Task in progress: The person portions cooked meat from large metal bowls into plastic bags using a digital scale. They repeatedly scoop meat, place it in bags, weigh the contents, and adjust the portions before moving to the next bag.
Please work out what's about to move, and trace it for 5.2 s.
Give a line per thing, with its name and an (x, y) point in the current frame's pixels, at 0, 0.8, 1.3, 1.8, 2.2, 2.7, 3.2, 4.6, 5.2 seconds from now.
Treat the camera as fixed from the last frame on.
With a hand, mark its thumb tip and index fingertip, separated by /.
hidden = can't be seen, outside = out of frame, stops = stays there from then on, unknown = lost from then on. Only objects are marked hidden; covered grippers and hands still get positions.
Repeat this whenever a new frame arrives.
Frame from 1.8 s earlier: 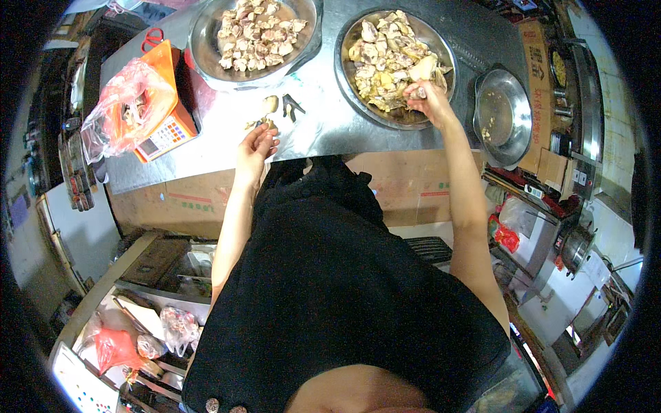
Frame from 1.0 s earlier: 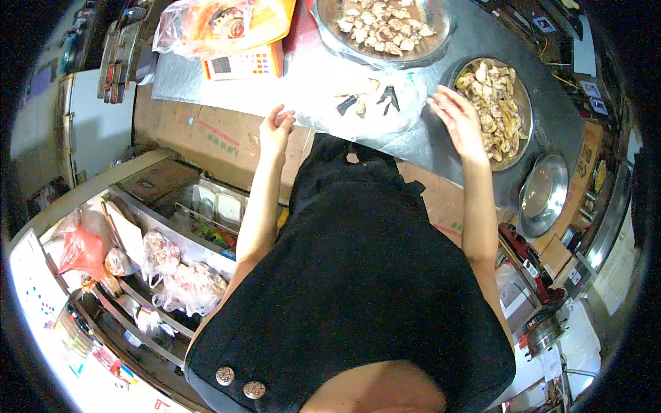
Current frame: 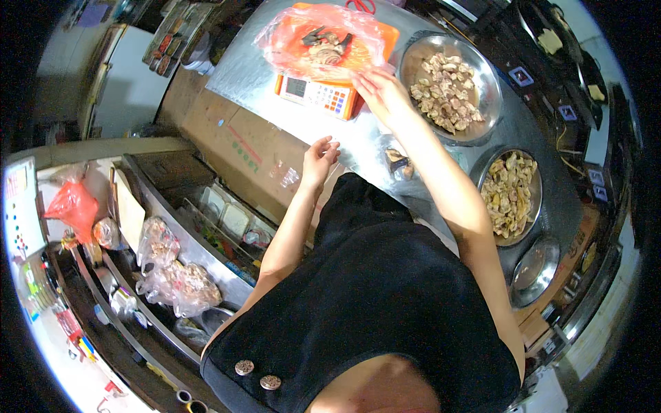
left hand: (335, 147)/(332, 138) (455, 206)/(457, 194) (463, 211)/(463, 201) (461, 211)/(462, 198) (461, 210)/(462, 200) (461, 209)/(463, 201) (465, 212)/(464, 199) (465, 204)/(461, 195) (468, 204)/(463, 195)
right hand: (371, 74)/(366, 68) (527, 215)/(524, 212) (528, 202)/(514, 203) (522, 201)/(509, 199) (485, 211)/(491, 202) (511, 209)/(518, 196) (490, 196)/(499, 181) (502, 175)/(496, 166) (512, 227)/(508, 217)

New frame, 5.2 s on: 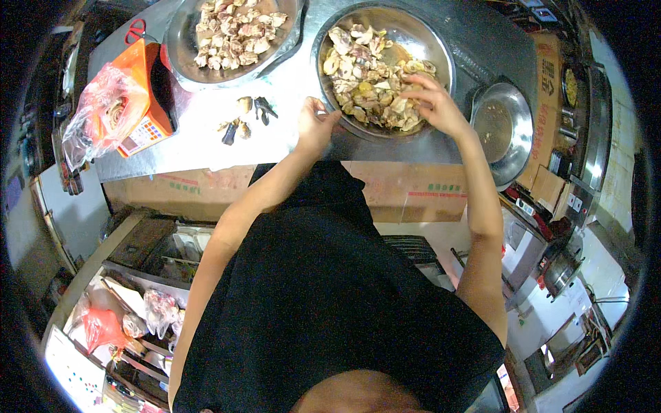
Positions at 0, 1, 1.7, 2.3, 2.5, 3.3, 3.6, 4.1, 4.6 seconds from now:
double handful of chopped chicken: hidden hidden hidden (379, 76) (382, 66) (392, 39) (402, 35) (266, 64) (247, 114)
pile of yellow chopped chicken: (374, 83) (378, 96) (378, 87) (390, 99) (393, 94) (381, 93) stops
left hand: (340, 112)/(323, 108) (343, 111)/(325, 108) (340, 110)/(324, 106) (363, 109)/(333, 67) (373, 96)/(325, 47) (402, 74)/(373, 17) (411, 73)/(386, 7) (295, 93)/(232, 42) (266, 130)/(236, 104)
right hand: (421, 103)/(405, 95) (379, 91)/(369, 83) (413, 94)/(425, 78) (424, 61)/(420, 47) (395, 44)/(394, 41) (396, 55)/(391, 24) (408, 49)/(409, 14) (278, 73)/(275, 25) (261, 125)/(250, 98)

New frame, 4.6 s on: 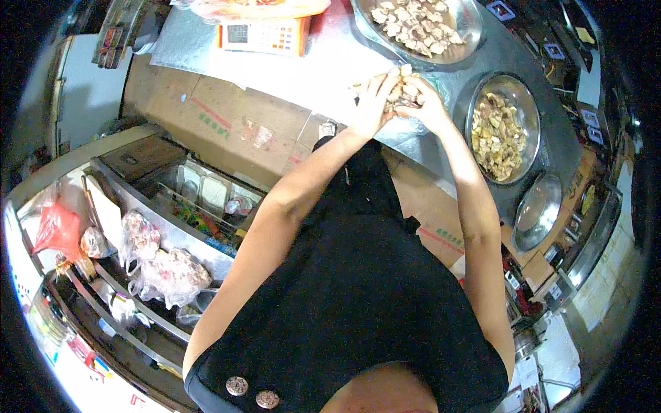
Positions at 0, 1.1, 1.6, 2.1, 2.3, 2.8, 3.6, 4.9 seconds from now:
pile of yellow chopped chicken: (497, 136) (497, 136) (497, 136) (497, 133) (492, 127) (509, 121) (500, 123) (500, 125)
left hand: (394, 114)/(397, 76) (365, 92)/(385, 68) (427, 145)/(442, 125) (481, 153)/(472, 112) (487, 125)/(473, 102) (511, 86)/(505, 86) (490, 78)/(475, 74) (472, 95)/(484, 86)
right hand: (399, 108)/(403, 79) (451, 134)/(458, 102) (506, 179)/(511, 175) (516, 145)/(502, 145) (506, 125)/(488, 126) (526, 112)/(525, 102) (532, 124)/(516, 118) (488, 142)/(491, 138)

